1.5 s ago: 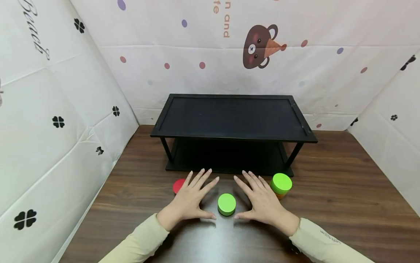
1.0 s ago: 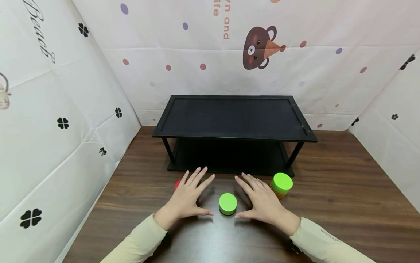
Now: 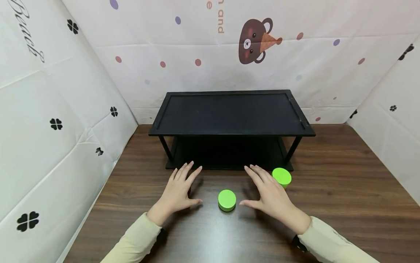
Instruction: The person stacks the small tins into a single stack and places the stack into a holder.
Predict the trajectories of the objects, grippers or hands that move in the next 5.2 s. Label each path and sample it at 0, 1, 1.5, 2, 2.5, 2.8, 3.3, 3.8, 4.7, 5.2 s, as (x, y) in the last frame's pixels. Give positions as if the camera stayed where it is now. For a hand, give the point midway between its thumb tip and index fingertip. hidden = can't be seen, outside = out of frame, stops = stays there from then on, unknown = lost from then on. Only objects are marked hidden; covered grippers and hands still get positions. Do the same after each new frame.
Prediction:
left hand: (202, 186) (190, 183) (187, 183) (184, 184) (185, 186) (185, 186) (185, 187) (185, 188) stops
right hand: (245, 187) (268, 175) (279, 177) (288, 178) (289, 180) (288, 182) (285, 184) (283, 187) stops

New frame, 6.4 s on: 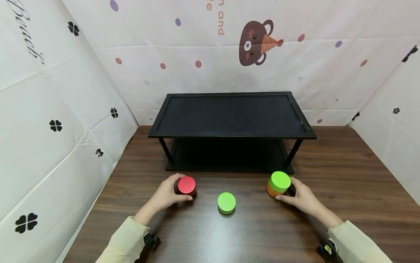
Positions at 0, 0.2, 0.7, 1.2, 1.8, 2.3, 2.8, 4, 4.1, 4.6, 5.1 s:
red round tin: (187, 186) (188, 185) (193, 187) (196, 187) (202, 187) (207, 188) (212, 188) (219, 190) (220, 190) (225, 190) (237, 190)
left hand: (190, 190) (191, 189) (197, 192) (200, 191) (205, 191) (211, 192) (216, 191) (222, 193) (223, 193) (229, 194) (241, 194)

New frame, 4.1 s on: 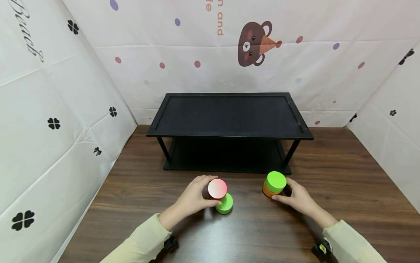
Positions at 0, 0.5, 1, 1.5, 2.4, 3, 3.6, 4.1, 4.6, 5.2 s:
red round tin: (217, 189) (223, 189) (235, 190) (240, 187) (246, 185) (249, 181) (254, 177) (257, 174) (263, 172) (270, 172)
left hand: (221, 192) (226, 193) (239, 193) (244, 191) (252, 188) (255, 184) (259, 180) (262, 177) (268, 175) (275, 175)

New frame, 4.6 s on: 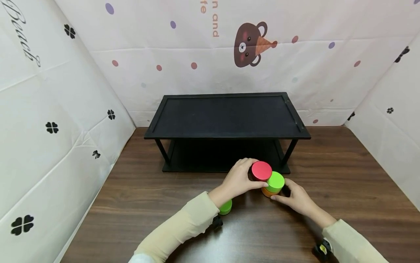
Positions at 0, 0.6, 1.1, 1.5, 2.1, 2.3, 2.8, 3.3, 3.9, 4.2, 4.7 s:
red round tin: (261, 172) (268, 172) (274, 173) (276, 175) stops
left hand: (266, 175) (272, 175) (279, 177) (281, 178) (282, 179) (282, 179) (281, 179) (281, 180) (279, 180) (274, 178) (267, 178)

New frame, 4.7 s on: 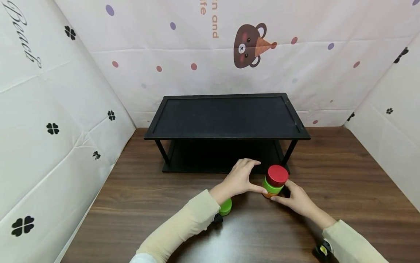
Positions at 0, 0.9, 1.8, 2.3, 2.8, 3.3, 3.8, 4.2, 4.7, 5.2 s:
left hand: (266, 178) (254, 185) (235, 195) (225, 202) (224, 205) (224, 206) (224, 208) stops

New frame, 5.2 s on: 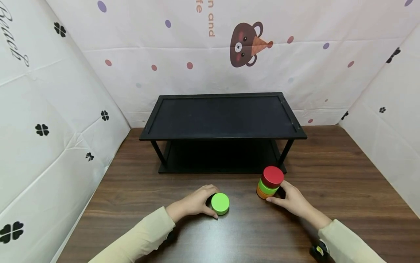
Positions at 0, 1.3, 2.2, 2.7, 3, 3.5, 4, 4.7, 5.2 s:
green round tin: (220, 204) (223, 193) (237, 188) (249, 181) (255, 178) (258, 174) (262, 168) (267, 165) (273, 166)
left hand: (222, 209) (225, 197) (240, 192) (251, 186) (256, 182) (260, 177) (263, 172) (268, 169) (275, 171)

